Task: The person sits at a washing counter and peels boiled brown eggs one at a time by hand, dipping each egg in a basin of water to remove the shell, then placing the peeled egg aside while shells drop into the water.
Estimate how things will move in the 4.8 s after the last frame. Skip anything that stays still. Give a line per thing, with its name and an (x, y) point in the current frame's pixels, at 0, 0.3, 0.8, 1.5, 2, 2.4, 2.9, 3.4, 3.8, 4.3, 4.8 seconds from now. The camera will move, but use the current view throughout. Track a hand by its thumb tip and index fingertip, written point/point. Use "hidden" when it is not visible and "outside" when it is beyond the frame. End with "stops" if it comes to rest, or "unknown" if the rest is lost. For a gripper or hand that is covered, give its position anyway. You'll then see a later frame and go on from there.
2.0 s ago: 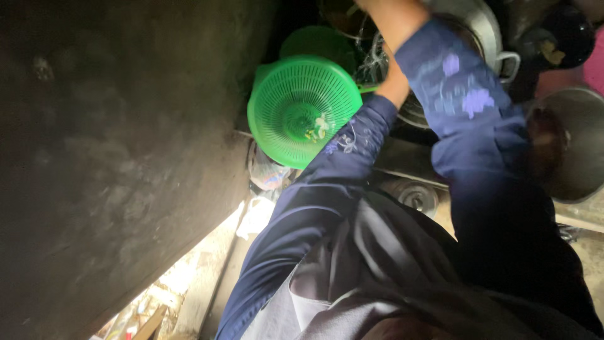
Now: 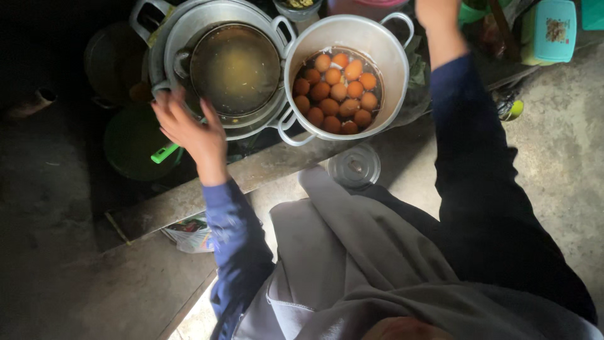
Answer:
boiled egg: hidden hidden hidden hidden (338, 52) (343, 56) (345, 69) (350, 77) (354, 79) (353, 79) (354, 84)
left hand: (206, 103)/(178, 92) outside unknown

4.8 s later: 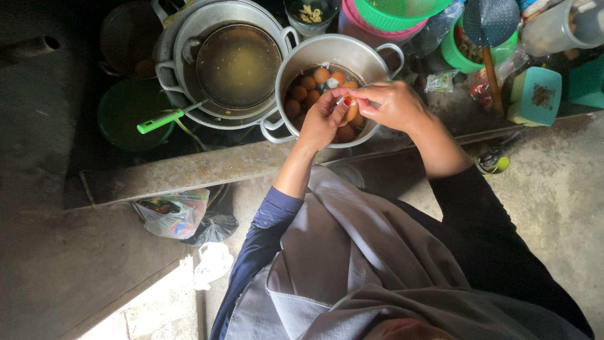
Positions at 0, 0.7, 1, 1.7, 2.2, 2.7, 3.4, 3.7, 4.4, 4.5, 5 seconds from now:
boiled egg: (347, 103) (352, 105) (346, 103) (344, 105) (340, 101) (341, 100) (341, 98) (337, 96) (335, 93) (334, 89) (334, 86)
left hand: (347, 103)/(349, 92) (347, 103)/(351, 92) (354, 111)/(355, 93) (351, 113)/(351, 98) (348, 113)/(345, 87) (347, 109)/(343, 86) (345, 108)/(346, 85) (338, 101)/(340, 81) (343, 103)/(341, 82) (337, 98)/(335, 77) (332, 94)/(332, 81)
right hand: (361, 107)/(352, 92) (369, 91)/(363, 86) (366, 94)/(361, 88) (358, 97)/(355, 90) (357, 94)/(353, 92) (352, 98)/(349, 92) (352, 98)/(351, 94) (361, 91)/(355, 89) (348, 97)/(349, 91) (353, 91)/(348, 87) (346, 93)/(345, 83)

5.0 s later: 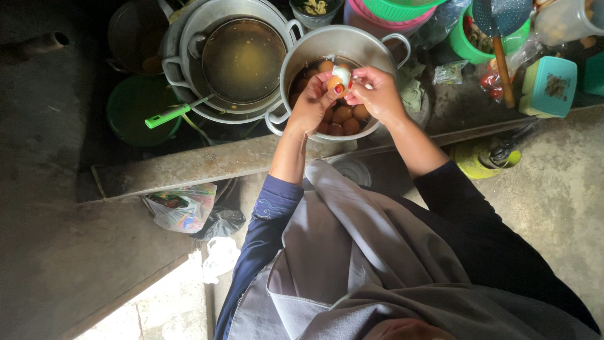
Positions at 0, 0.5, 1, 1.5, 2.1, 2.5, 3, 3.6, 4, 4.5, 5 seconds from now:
boiled egg: (340, 79) (339, 77) (337, 78) (333, 71) (338, 75) (334, 68) (333, 79) (335, 75) (344, 76) (345, 78) (344, 82)
left hand: (338, 87)/(338, 74) (331, 83)/(340, 73) (332, 84)/(341, 71) (329, 78)/(331, 62) (336, 81)/(335, 67) (334, 76)/(332, 66) (332, 72)/(323, 72) (327, 64)/(325, 67) (337, 64)/(333, 66) (356, 89)/(344, 71) (349, 95)/(339, 66)
right hand: (352, 86)/(351, 76) (354, 79)/(351, 75) (353, 80)/(350, 77) (353, 74)/(350, 73) (350, 79)/(348, 76) (355, 73)/(351, 70) (347, 80)/(346, 73) (346, 77)/(347, 71) (355, 66)/(348, 70) (361, 67)/(356, 74) (364, 69)/(356, 73)

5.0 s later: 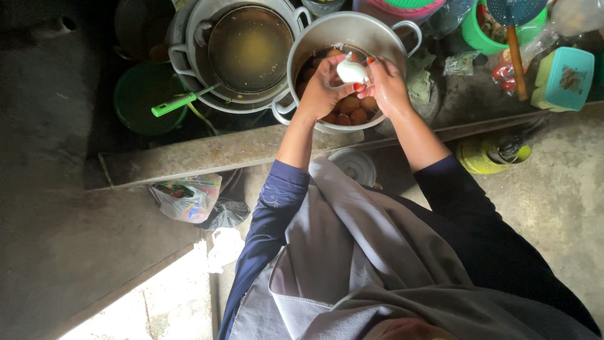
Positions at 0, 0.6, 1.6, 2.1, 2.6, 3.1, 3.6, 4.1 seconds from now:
boiled egg: (352, 73) (344, 74) (334, 63) (345, 62) (344, 58) (341, 57) (342, 53) (343, 52)
left hand: (357, 86)/(347, 56) (344, 90)/(343, 56) (340, 70)/(332, 54) (348, 71)/(338, 53) (344, 71)/(338, 47) (341, 71)/(335, 48) (341, 57)/(335, 48) (344, 63)/(337, 42)
right hand: (372, 59)/(364, 63) (355, 63)/(352, 66) (354, 70)/(352, 62) (350, 69)/(348, 61) (349, 64)/(346, 62) (347, 65)/(346, 55) (350, 64)/(347, 51) (350, 63)/(349, 51)

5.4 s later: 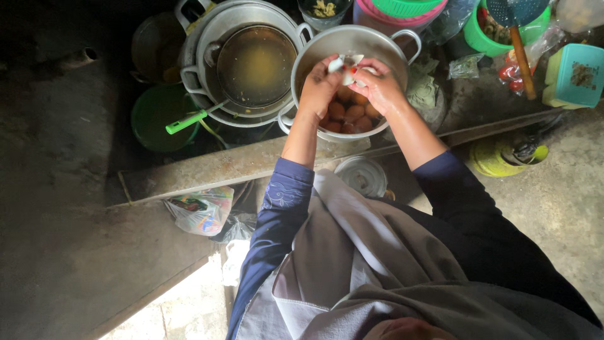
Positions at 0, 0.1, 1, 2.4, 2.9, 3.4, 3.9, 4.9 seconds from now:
boiled egg: (337, 66) (338, 68) (336, 70) (336, 56) outside hidden hidden hidden
eggshell pieces: (360, 80) (360, 80) (353, 70) (359, 77) (356, 90) (358, 87) (361, 83) (390, 79)
left hand: (343, 70)/(339, 54) (348, 74)/(339, 56) (343, 76)/(337, 53) (329, 48)/(332, 34) outside outside outside (199, 170)/(196, 164)
right hand: (355, 67)/(356, 60) (356, 67)/(355, 60) (350, 67)/(348, 62) (362, 74)/(361, 64) (361, 91)/(357, 81) (334, 106)/(331, 102) (369, 79)/(364, 73) (388, 67)/(385, 64)

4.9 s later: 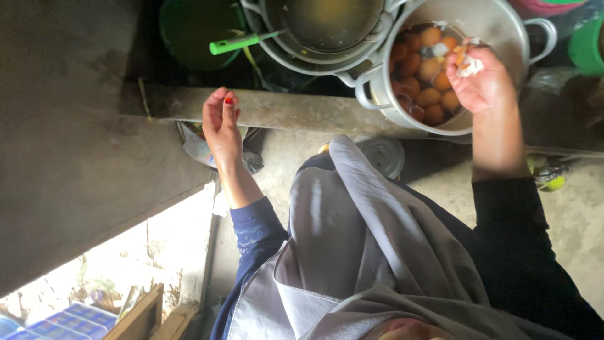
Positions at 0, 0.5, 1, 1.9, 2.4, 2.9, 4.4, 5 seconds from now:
eggshell pieces: (467, 64) (487, 53) (443, 57) (402, 45) hidden hidden hidden hidden
left hand: (227, 100)/(225, 93) (228, 102)/(225, 96) (239, 95)/(236, 89) (274, 109)/(266, 99) (266, 106)/(257, 97) (258, 113)/(254, 106) (295, 102)/(287, 89) (382, 73)/(378, 45)
right hand: (472, 49)/(470, 45) (493, 48)/(500, 41) (447, 50)/(447, 44) (404, 41)/(398, 30) unknown

